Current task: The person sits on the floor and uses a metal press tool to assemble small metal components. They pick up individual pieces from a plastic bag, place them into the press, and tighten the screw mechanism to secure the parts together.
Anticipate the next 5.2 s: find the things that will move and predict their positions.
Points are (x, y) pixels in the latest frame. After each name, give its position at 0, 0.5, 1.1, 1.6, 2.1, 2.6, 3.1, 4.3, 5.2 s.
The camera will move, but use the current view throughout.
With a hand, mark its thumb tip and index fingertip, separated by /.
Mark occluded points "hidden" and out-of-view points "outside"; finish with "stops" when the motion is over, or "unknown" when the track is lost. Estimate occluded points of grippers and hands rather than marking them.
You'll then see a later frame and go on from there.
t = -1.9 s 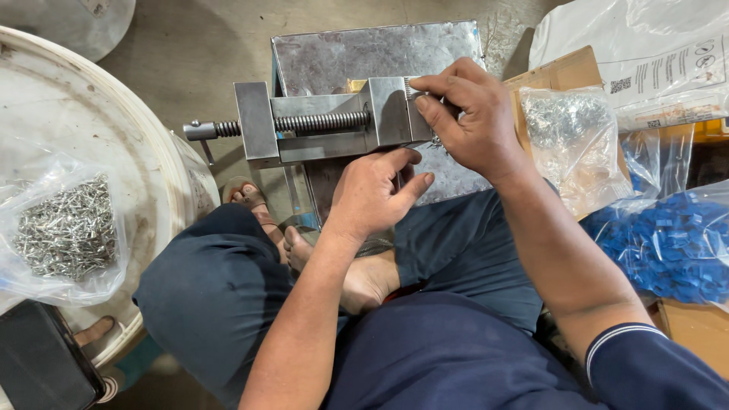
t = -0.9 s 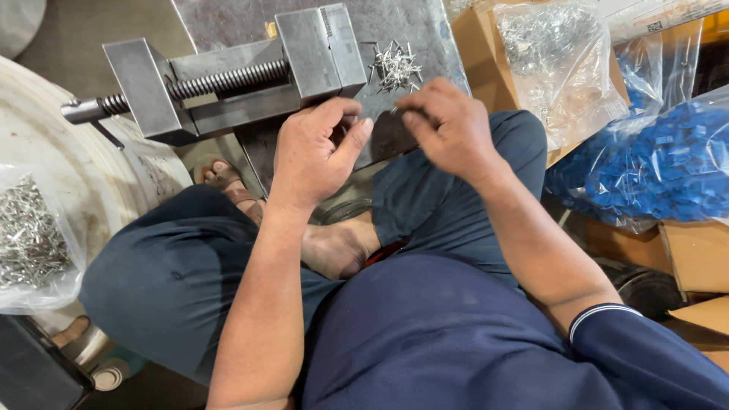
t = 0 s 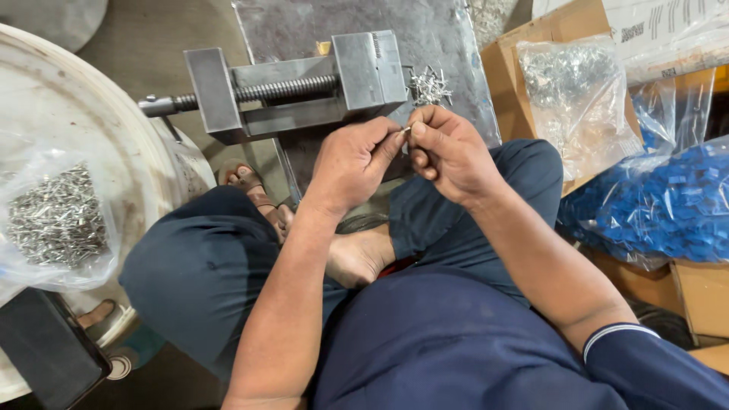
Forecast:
small metal pin: (406, 130) (384, 62) (376, 63) hidden hidden hidden hidden hidden hidden
small metal pin: hidden hidden hidden hidden (439, 119) (424, 128) (403, 119) hidden hidden
small metal pin: hidden hidden hidden hidden hidden hidden hidden (425, 131) (402, 129)
left hand: (404, 139)/(398, 136) (401, 134)/(394, 125) (402, 138)/(392, 126) (400, 140)/(391, 127) (399, 140)/(390, 127) (401, 139)/(395, 118) (396, 130)/(395, 136) (399, 141)/(394, 127) (399, 138)/(396, 133)
right hand: (420, 128)/(415, 129) (395, 62)/(400, 54) (386, 63)/(384, 51) (459, 100)/(459, 91) (446, 122)/(447, 114) (428, 130)/(431, 125) (411, 119)/(417, 114) (435, 133)/(438, 125) (411, 129)/(408, 128)

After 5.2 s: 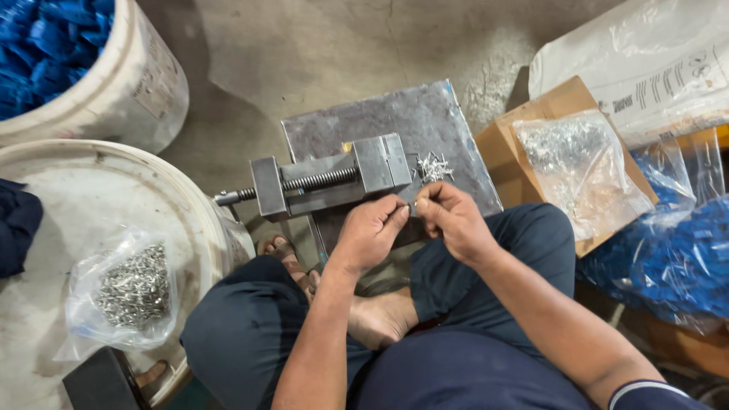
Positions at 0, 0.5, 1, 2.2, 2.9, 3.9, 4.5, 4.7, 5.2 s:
small metal pin: (412, 205) (413, 202) (411, 206) (391, 152) (392, 152) (392, 151) (391, 151) (392, 150) hidden
right hand: (421, 204)/(418, 203) (424, 199)/(421, 199) (420, 210)/(419, 204) (400, 150)/(401, 145) (400, 148)/(401, 145) (398, 146)/(401, 142) (399, 148)/(399, 144) (398, 151)/(398, 144) (459, 177)/(459, 170)

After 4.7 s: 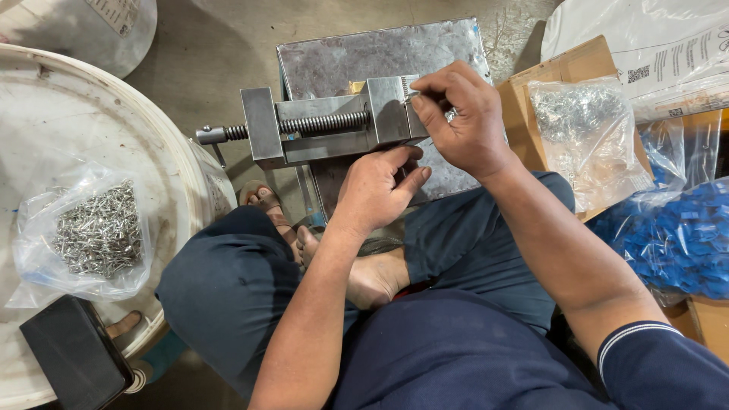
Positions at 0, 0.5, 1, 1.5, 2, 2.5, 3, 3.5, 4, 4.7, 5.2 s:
small metal pin: hidden hidden hidden (465, 145) (434, 170) (431, 143) (418, 110) stops
small metal pin: hidden hidden hidden hidden hidden hidden hidden hidden (450, 143) (433, 164) (425, 120)
left hand: (428, 172)/(421, 155) (424, 174)/(417, 156) (421, 176)/(415, 164) (448, 168)/(438, 149) (429, 175)/(430, 186) (423, 167)/(426, 174) (430, 169)/(428, 174) (424, 175)/(421, 171) (423, 174)/(420, 172) (427, 163)/(428, 173) (424, 160)/(425, 173)
right hand: (417, 97)/(419, 89) (473, 135)/(475, 127) (449, 145)/(453, 140) (471, 147)/(462, 146) (440, 177)/(441, 164) (435, 145)/(440, 137) (423, 116)/(426, 106) (461, 145)/(463, 137) (453, 145)/(459, 139) (440, 163)/(444, 155) (438, 122)/(443, 115)

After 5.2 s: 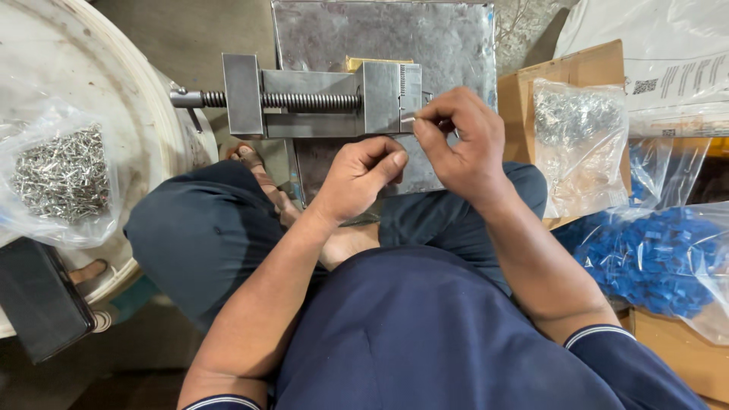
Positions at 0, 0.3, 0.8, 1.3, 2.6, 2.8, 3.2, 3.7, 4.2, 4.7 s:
small metal pin: hidden hidden hidden hidden (425, 153) (418, 164) (416, 164) (413, 165) (410, 165) (422, 166)
left hand: (402, 157)/(403, 169) (409, 165)/(404, 169) (406, 169)/(401, 167) (404, 169)/(399, 169) (411, 174)/(403, 168) (410, 172)/(405, 167) (411, 181)/(414, 169) (408, 177)/(409, 163) (407, 174)/(407, 162) (418, 180)/(417, 170)
right hand: (421, 122)/(427, 117) (417, 110)/(421, 106) (445, 118)/(448, 109) (439, 148)/(443, 140) (430, 154)/(436, 150) (425, 164)/(428, 159) (429, 177)/(425, 164) (429, 165)/(421, 154) (417, 162)/(424, 154) (426, 167)/(426, 174)

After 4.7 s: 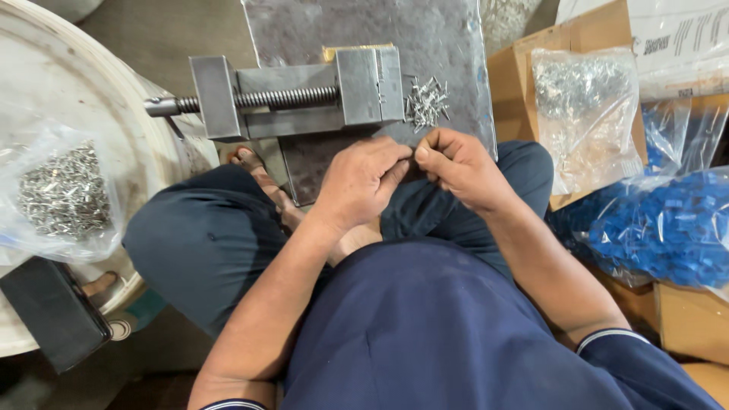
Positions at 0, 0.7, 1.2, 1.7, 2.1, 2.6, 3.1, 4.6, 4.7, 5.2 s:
small metal pin: (413, 151) (400, 122) (387, 97) hidden hidden hidden hidden hidden hidden hidden
small metal pin: hidden hidden hidden hidden hidden (421, 128) (399, 151) hidden hidden hidden
left hand: (409, 166)/(408, 156) (396, 154)/(395, 147) (401, 156)/(399, 145) (396, 157)/(394, 144) (394, 159)/(390, 150) (397, 160)/(393, 149) (394, 153)/(393, 162) (395, 158)/(392, 153) stops
right hand: (419, 152)/(420, 159) (411, 125)/(414, 120) (398, 98)/(401, 91) (429, 100)/(429, 88) (426, 136)/(430, 120) (430, 125)/(435, 122) (404, 155)/(409, 146) (441, 114)/(442, 105) (443, 131)/(447, 122) (428, 138)/(431, 125)

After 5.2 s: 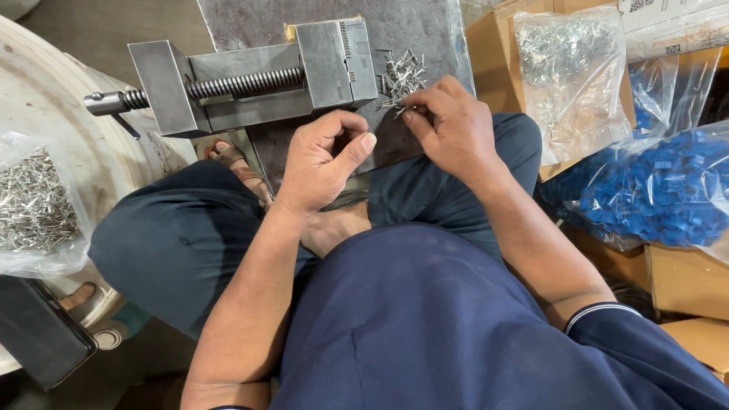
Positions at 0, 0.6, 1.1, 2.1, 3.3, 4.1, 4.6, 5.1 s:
small metal pin: hidden (405, 105) (386, 127) (359, 80) hidden hidden hidden hidden
small metal pin: hidden hidden hidden hidden (401, 112) (388, 128) (373, 91) (363, 84)
left hand: (371, 141)/(367, 138) (379, 141)/(372, 136) (381, 135)/(379, 134) (376, 128)/(372, 121) (375, 134)/(368, 131) (382, 136)/(380, 131) (378, 133)/(375, 122) (381, 137)/(376, 120)
right hand: (408, 116)/(409, 101) (413, 108)/(414, 96) (395, 130)/(388, 119) (370, 82)/(372, 73) (410, 116)/(413, 109) (402, 123)/(400, 126) (386, 92)/(389, 82) (372, 83)/(378, 74)

